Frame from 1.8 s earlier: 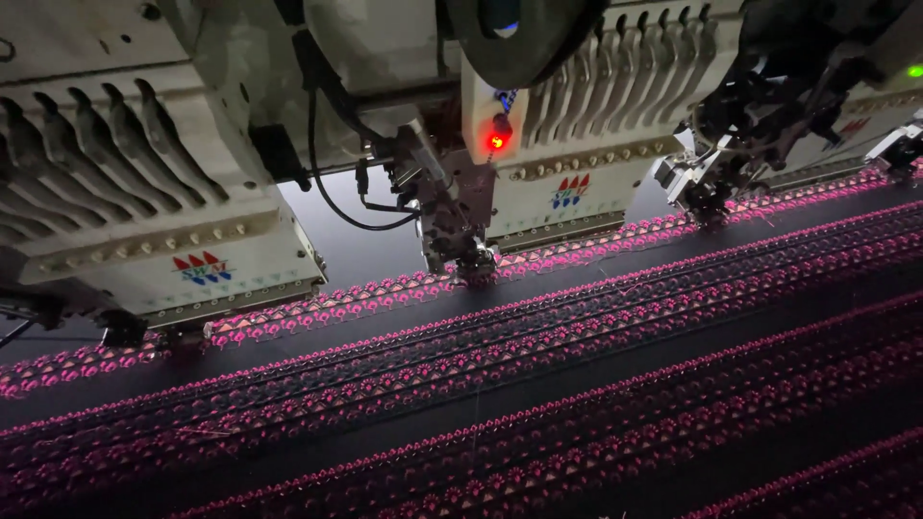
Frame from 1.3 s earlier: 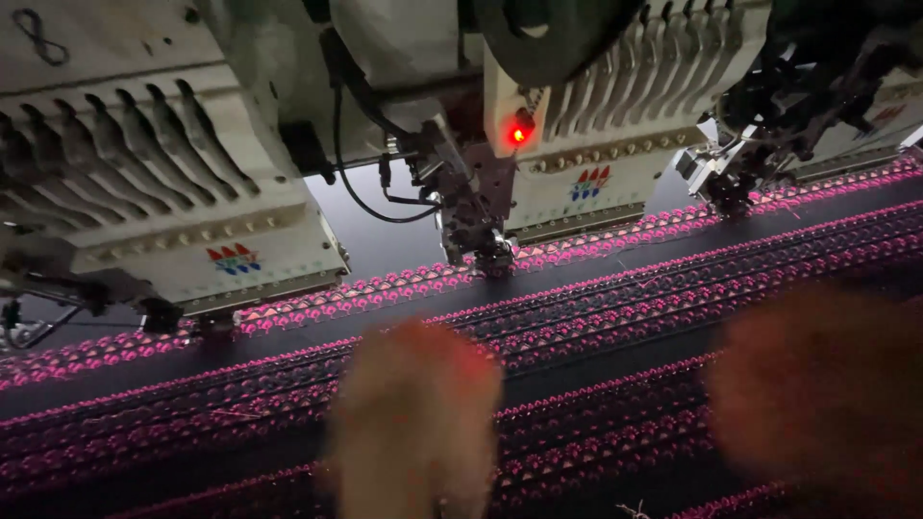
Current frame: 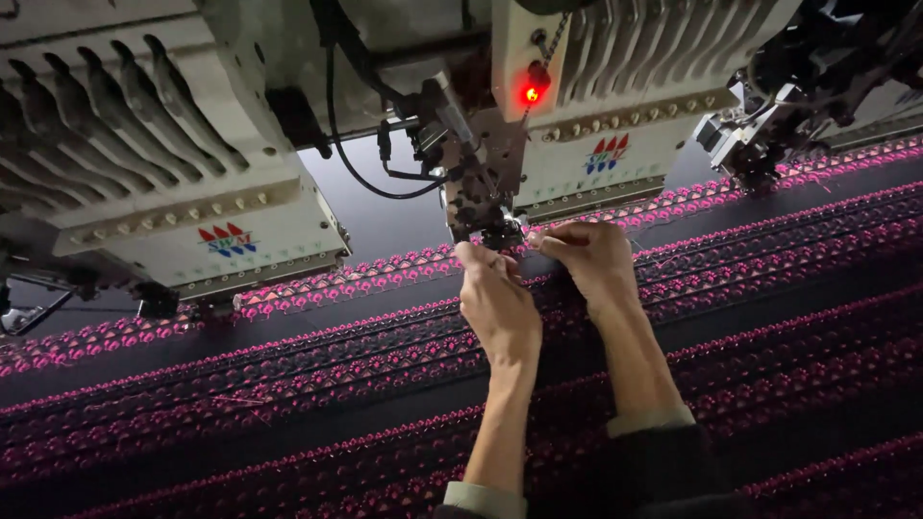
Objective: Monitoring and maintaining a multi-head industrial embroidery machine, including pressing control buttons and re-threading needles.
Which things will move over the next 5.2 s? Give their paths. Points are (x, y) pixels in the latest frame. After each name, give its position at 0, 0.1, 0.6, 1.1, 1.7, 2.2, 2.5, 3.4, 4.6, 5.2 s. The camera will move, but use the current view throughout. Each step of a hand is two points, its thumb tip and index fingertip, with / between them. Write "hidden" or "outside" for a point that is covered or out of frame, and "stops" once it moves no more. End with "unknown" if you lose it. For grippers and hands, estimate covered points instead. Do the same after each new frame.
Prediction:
thin embroidery thread: (522, 242) (514, 245) (502, 247) (514, 242) (517, 243) (526, 225) (523, 221) (505, 247) (501, 250) (528, 253)
left hand: (487, 266)/(498, 268) (465, 262)/(479, 267) (451, 259)/(455, 257) (489, 263)/(493, 254) (495, 262)/(499, 250) (516, 239)/(521, 229) (519, 239)/(520, 230) (458, 255)/(473, 281) (411, 268)/(420, 271) (596, 386)/(612, 391)
right hand: (530, 242)/(535, 233) (528, 242)/(534, 232) (526, 242)/(532, 231) (526, 244)/(532, 235) (526, 240)/(531, 231) (536, 233)/(545, 224) (536, 231)/(543, 229) (522, 246)/(533, 243) (527, 250)/(535, 246) (529, 249)/(537, 260)

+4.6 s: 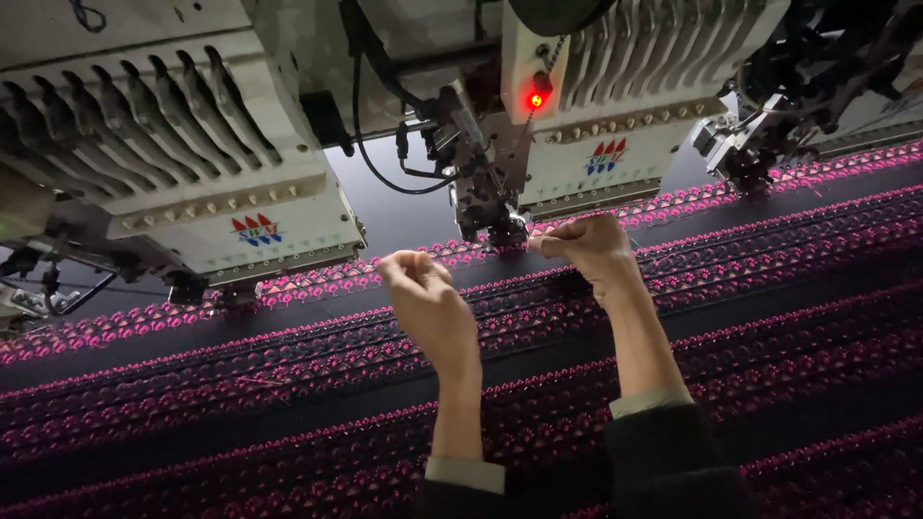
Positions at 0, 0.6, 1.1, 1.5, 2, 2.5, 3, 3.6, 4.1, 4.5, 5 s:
thin embroidery thread: (505, 245) (531, 248) (549, 215) (576, 208) (600, 289) (664, 252) (664, 261) (643, 256) (544, 318) (606, 348) (586, 362)
left hand: (420, 259)/(429, 263) (592, 370)/(607, 375) (554, 238)/(576, 227) (554, 204)/(567, 199) (586, 308)/(589, 303) (647, 238)/(641, 240) (646, 263)/(648, 264) (630, 254)/(649, 253) (529, 318)/(543, 311) (567, 366)/(590, 351) (537, 429)/(550, 402)
right hand: (529, 245)/(537, 242) (531, 245)/(539, 255) (582, 216)/(562, 201) (614, 240)/(604, 249) (632, 310)/(622, 283) (672, 277)/(668, 254) (682, 280)/(691, 232) (648, 264)/(629, 265) (544, 334)/(534, 362) (654, 323)/(640, 361) (629, 350)/(633, 375)

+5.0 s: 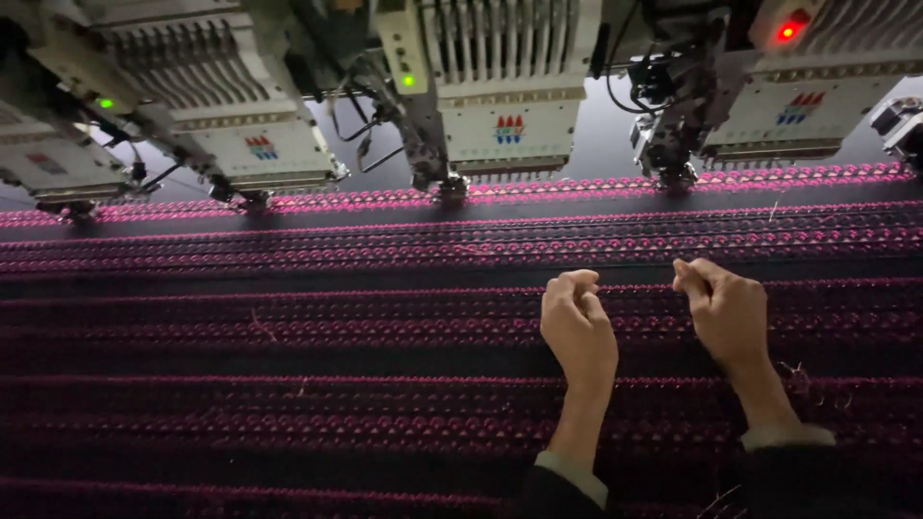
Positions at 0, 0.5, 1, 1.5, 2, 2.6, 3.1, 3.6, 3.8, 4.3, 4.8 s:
thin embroidery thread: (636, 267) (632, 308) (474, 421) hidden hidden hidden hidden hidden hidden hidden hidden
left hand: (584, 302)/(598, 283) (584, 353)/(603, 360) (462, 423)/(461, 464) outside unknown
right hand: (676, 269)/(676, 295) (657, 298)/(672, 321) (477, 461)/(476, 464) outside outside unknown

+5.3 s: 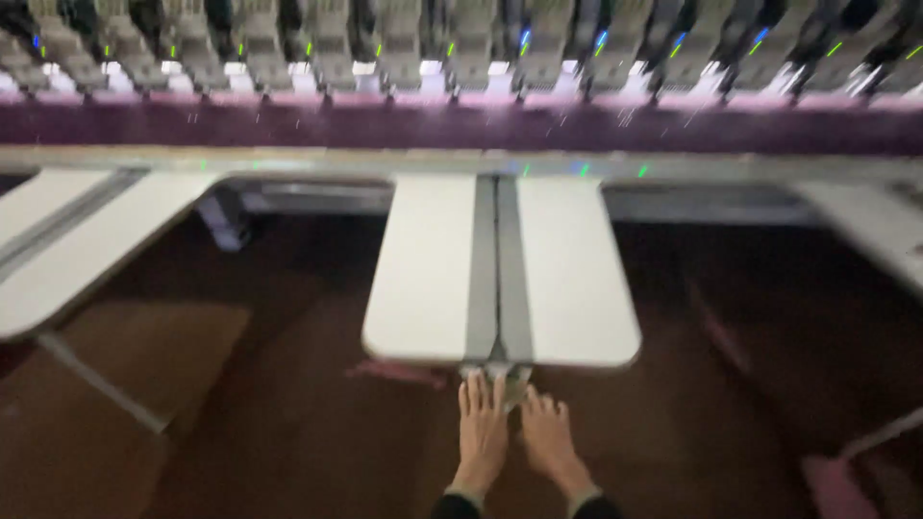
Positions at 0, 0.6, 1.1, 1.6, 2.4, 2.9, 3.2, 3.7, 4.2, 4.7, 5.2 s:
left hand: (503, 410)/(505, 374) (601, 312)/(600, 267) (653, 203)/(650, 175) (672, 130)/(668, 108) (622, 107)/(617, 96) (586, 115)/(583, 106) (566, 108)/(562, 102) (562, 106)/(558, 101) (559, 122)/(554, 112) (559, 141)/(552, 133) (552, 130)/(544, 128)
right hand: (530, 421)/(527, 399) (616, 295)/(618, 287) (664, 211)/(660, 181) (667, 143)/(665, 121) (622, 122)/(617, 109) (589, 120)/(586, 109) (565, 113)/(567, 104) (561, 114)/(563, 105) (572, 119)/(573, 108) (557, 140)/(565, 132) (565, 132)/(575, 129)

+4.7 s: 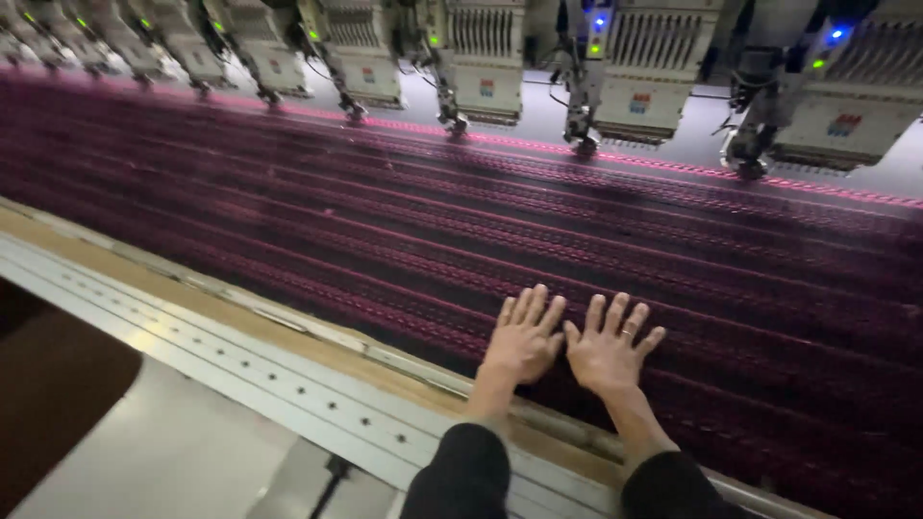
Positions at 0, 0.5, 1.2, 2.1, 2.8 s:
left hand: (562, 336)/(558, 299) (538, 312)/(534, 284) (551, 325)/(567, 296) (467, 254)/(469, 225) (524, 195)/(526, 191)
right hand: (569, 318)/(604, 296) (589, 313)/(630, 298) (571, 313)/(594, 291) (478, 260)/(497, 239) (553, 189)/(555, 193)

